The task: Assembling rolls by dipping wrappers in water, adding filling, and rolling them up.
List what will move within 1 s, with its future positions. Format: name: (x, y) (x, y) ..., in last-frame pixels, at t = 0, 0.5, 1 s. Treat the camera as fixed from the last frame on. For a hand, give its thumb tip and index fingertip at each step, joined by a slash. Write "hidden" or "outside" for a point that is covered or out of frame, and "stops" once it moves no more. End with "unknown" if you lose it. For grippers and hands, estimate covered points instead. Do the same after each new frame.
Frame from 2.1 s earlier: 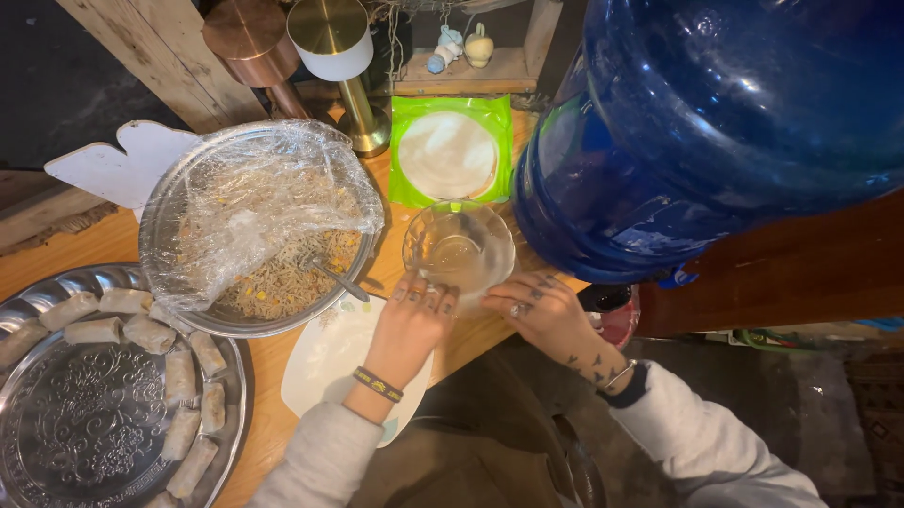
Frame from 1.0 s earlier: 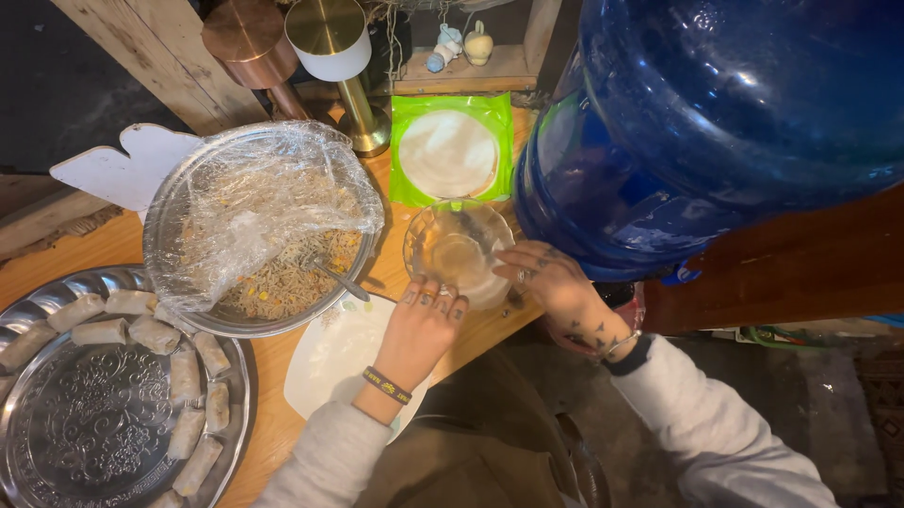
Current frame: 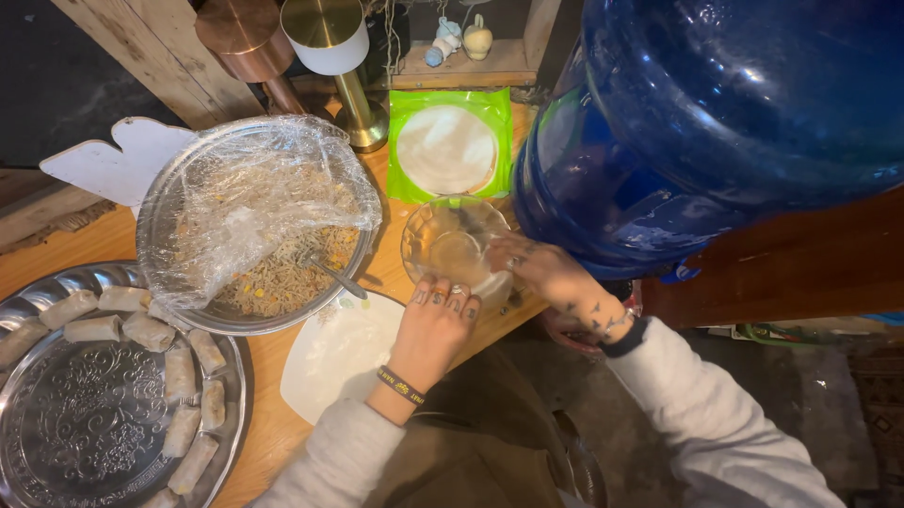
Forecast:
translucent round rice paper wrapper: (466, 264) (461, 269) (447, 275)
left hand: (472, 301)/(472, 301) (492, 297)/(484, 297) (427, 303)/(443, 316)
right hand: (511, 266)/(490, 259) (499, 288)/(487, 283) (467, 314)/(458, 293)

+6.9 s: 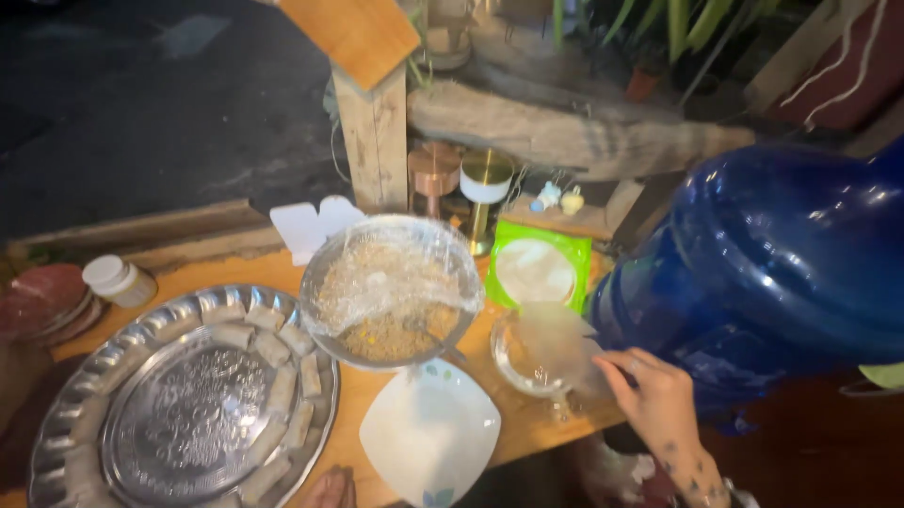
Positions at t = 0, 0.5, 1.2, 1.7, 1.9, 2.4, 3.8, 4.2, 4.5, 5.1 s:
translucent round rice paper wrapper: (557, 341) (400, 261) stops
metal spoon: hidden (430, 346) (430, 346) (407, 327) (420, 331) (443, 318) (451, 317) (453, 312) (453, 311) (474, 385)
portion of noodle filling: hidden hidden hidden hidden hidden hidden hidden hidden (403, 324) (428, 402)
left hand: (341, 475)/(333, 505) (340, 482)/outside (337, 483)/outside (342, 477)/outside (341, 480)/outside (340, 479)/outside (355, 366)/(367, 386) (330, 426)/(358, 429) (331, 448)/(359, 455) (353, 452)/(356, 448)
right hand: (600, 364)/(600, 361) (437, 267)/(423, 260) (475, 345)/(437, 325) (414, 331)/(414, 334) (428, 341)/(428, 341) (454, 295)/(444, 313) (470, 293)/(461, 308) (472, 291)/(463, 304) (473, 289)/(463, 302) (501, 355)/(491, 370)

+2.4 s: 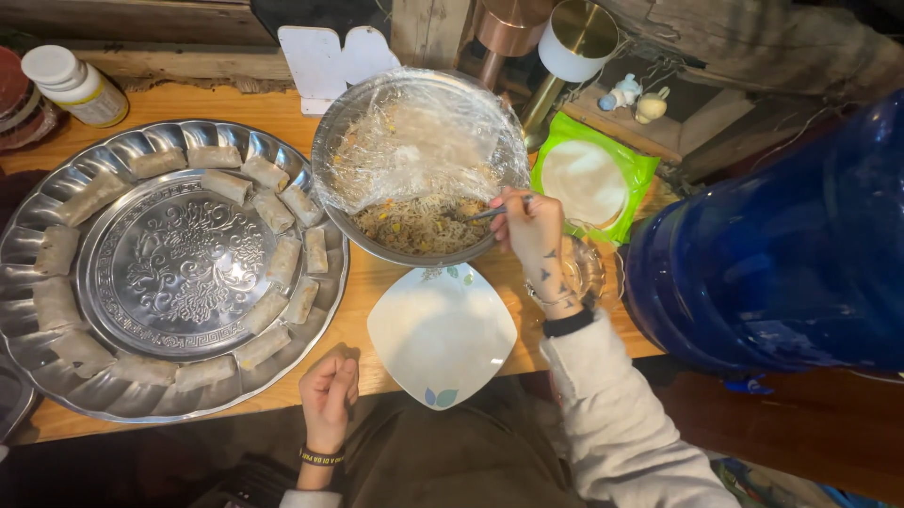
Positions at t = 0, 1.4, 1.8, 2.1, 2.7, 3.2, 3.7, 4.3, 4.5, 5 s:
metal spoon: (486, 213) (492, 212) (495, 208) (497, 206) (504, 293) (489, 318) (492, 317) stops
portion of noodle filling: hidden hidden hidden (442, 213) (460, 306) (450, 333) (453, 333) stops
left hand: (350, 361)/(336, 393) (374, 247)/(385, 271) (345, 308)/(374, 316) (345, 333)/(374, 343) (370, 341)/(372, 336) (421, 351)/(416, 330) (431, 357)/(422, 331) (437, 358)/(435, 328) (441, 357)/(439, 321) (451, 358)/(444, 328)
right hand: (507, 188)/(490, 208) (524, 190)/(508, 205) (527, 188)/(511, 201) (533, 186)/(516, 199) (549, 270)/(532, 283) (523, 300)/(509, 313) (528, 306)/(516, 314) (530, 305)/(518, 327) (535, 304)/(521, 323) (539, 305)/(524, 316)

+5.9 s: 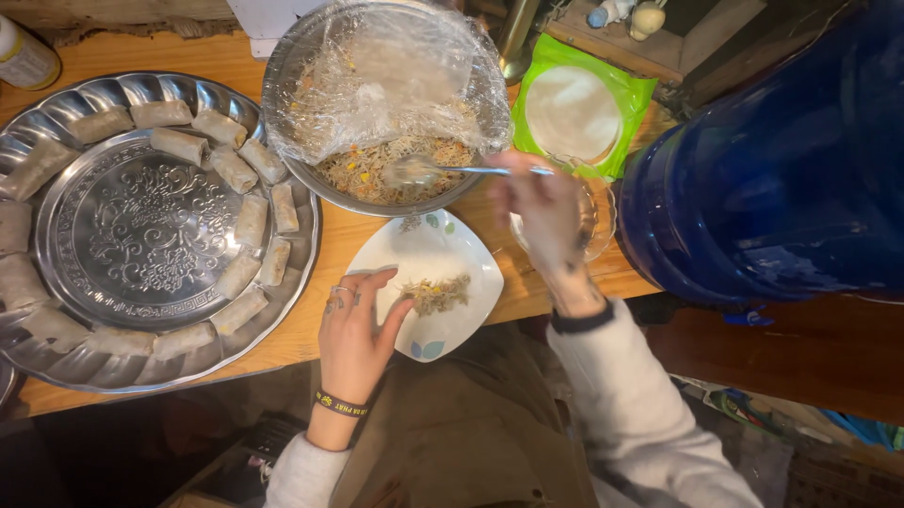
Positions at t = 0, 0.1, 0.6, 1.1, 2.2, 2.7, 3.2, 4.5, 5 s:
metal spoon: (463, 169) (440, 168) (458, 156) stops
left hand: (413, 303)/(392, 273) (413, 304)/(391, 271) (421, 313)/(395, 281) (423, 315)/(412, 276) (380, 168)/(380, 179) unknown
right hand: (515, 157)/(495, 161) (460, 179)/(472, 144) (448, 314)/(455, 274) (449, 294)/(436, 278) (425, 173)/(400, 167) unknown

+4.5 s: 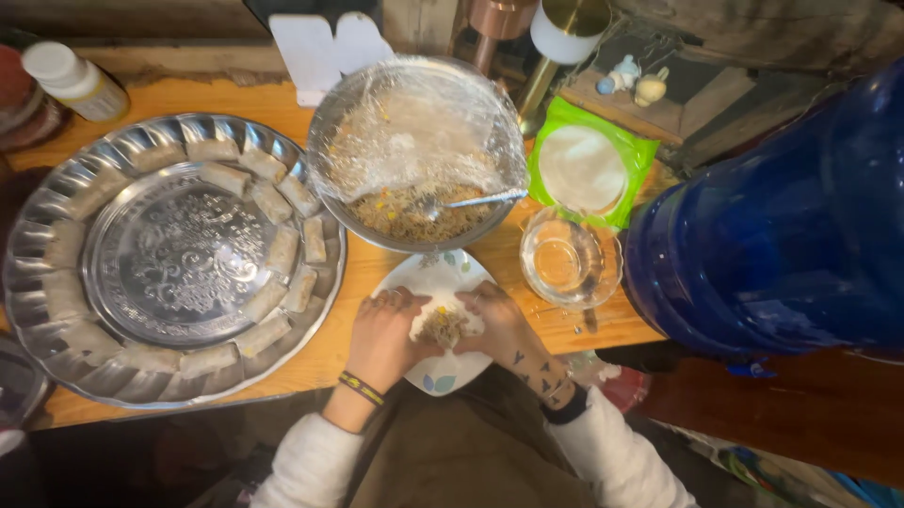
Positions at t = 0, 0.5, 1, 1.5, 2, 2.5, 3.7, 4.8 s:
left hand: (441, 353)/(428, 301) (420, 312)/(428, 284) (403, 204)/(410, 208) (437, 192)/(405, 194) (409, 199)/(408, 182) (399, 248)/(396, 224) (400, 327)/(393, 335) (447, 335)/(451, 320)
right hand: (456, 348)/(457, 300) (455, 293)/(463, 301) (460, 194)/(452, 203) (465, 199)/(450, 197) (460, 211)/(434, 198) (475, 233)/(474, 224) (487, 348)/(487, 342) (456, 336)/(459, 339)

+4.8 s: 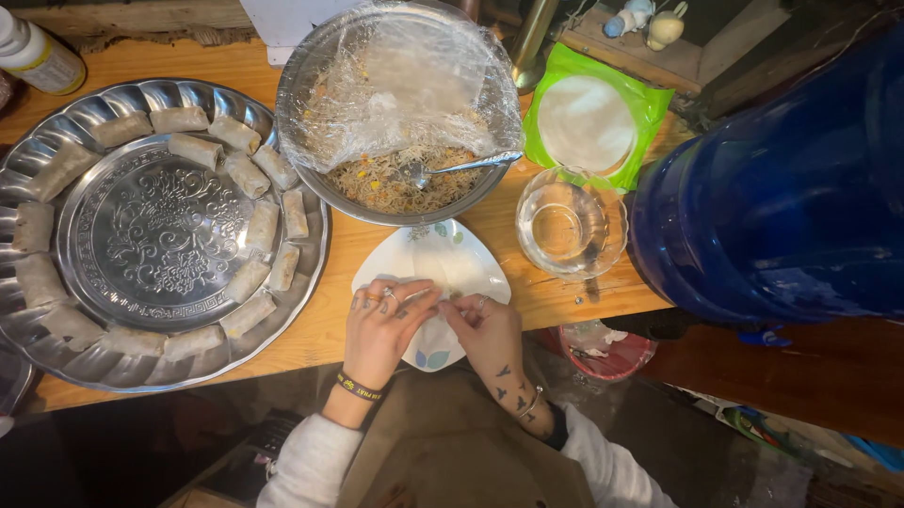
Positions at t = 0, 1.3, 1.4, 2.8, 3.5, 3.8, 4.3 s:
left hand: (435, 306)/(439, 291) (434, 312)/(437, 294) (433, 313)/(437, 294) (437, 311)/(426, 277) (422, 317)/(425, 284) (424, 313)/(428, 288) (432, 312)/(428, 274)
right hand: (447, 306)/(451, 309) (480, 273)/(488, 271) (478, 272)/(485, 272) (439, 290)/(457, 263) (440, 291)/(444, 270) (453, 283)/(456, 273) (450, 272)/(445, 256)

